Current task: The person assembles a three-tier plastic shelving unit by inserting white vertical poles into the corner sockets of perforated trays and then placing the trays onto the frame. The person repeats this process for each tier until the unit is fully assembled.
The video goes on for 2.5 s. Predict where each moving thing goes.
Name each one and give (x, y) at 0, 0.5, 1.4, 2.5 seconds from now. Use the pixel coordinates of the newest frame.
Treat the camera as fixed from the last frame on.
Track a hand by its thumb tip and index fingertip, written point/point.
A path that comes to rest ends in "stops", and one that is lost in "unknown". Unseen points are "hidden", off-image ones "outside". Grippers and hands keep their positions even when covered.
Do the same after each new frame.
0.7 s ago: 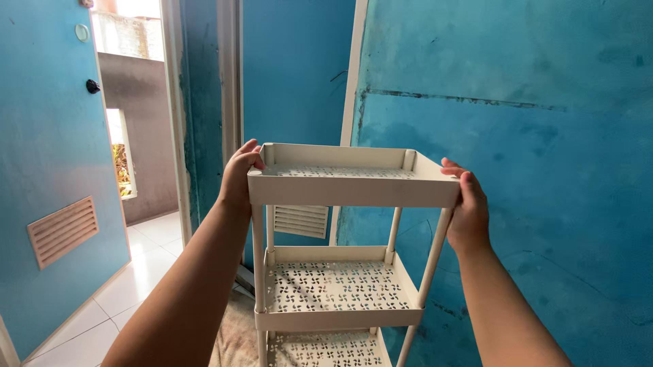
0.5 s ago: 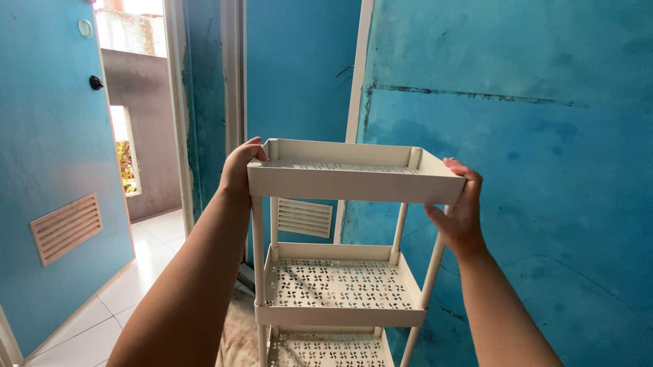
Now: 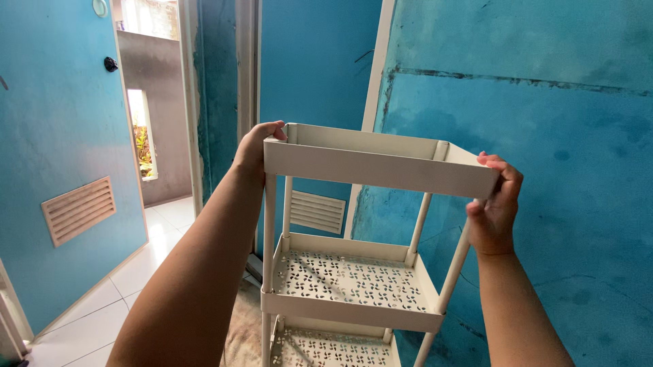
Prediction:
white plastic tiered shelving unit: (359, 250) (361, 247) (340, 266) (340, 266)
left hand: (280, 123)/(280, 139) (286, 115)/(286, 133) (244, 173)/(240, 155) (228, 214)/(244, 208)
right hand: (469, 209)/(491, 165) (492, 193)/(492, 164) (451, 222)/(502, 203) (435, 269)/(465, 252)

